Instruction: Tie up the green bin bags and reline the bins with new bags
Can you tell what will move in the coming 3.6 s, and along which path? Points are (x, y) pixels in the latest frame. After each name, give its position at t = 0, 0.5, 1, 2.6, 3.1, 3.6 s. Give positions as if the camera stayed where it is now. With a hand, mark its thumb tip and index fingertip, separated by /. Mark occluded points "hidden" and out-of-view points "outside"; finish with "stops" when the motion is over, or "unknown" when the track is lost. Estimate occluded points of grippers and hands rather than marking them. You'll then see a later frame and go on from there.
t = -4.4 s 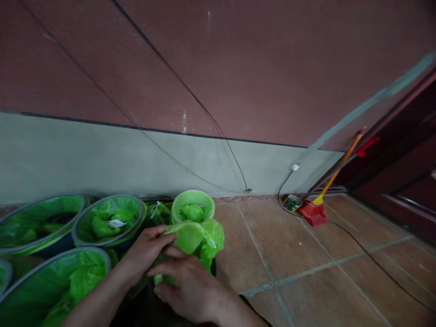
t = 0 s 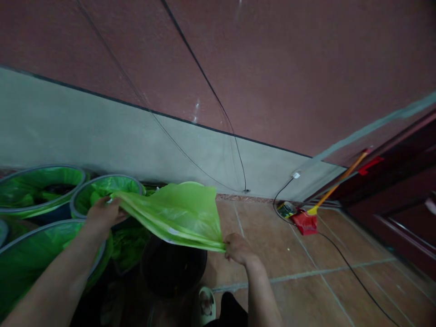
green plastic bin bag: hidden (181, 222) (160, 247) (164, 247) (164, 257) (167, 256)

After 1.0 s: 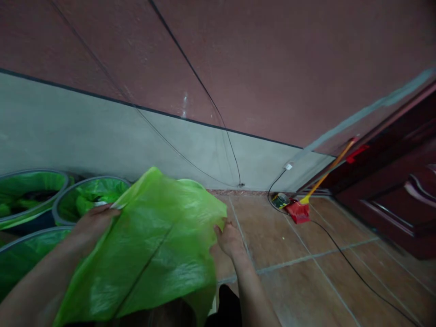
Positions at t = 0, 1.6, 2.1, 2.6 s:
green plastic bin bag: (153, 250) (159, 249) (160, 258) (163, 257)
left hand: (123, 210)/(127, 211) (154, 259)/(160, 263) (159, 239)/(159, 244) (148, 222)/(147, 229)

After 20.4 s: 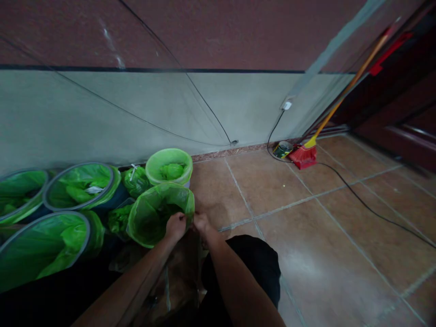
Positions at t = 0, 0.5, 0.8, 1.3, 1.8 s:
left hand: (185, 217)/(187, 220) (182, 221)/(184, 219) (185, 230)/(188, 225) (160, 248)/(173, 243) (183, 230)/(185, 225)

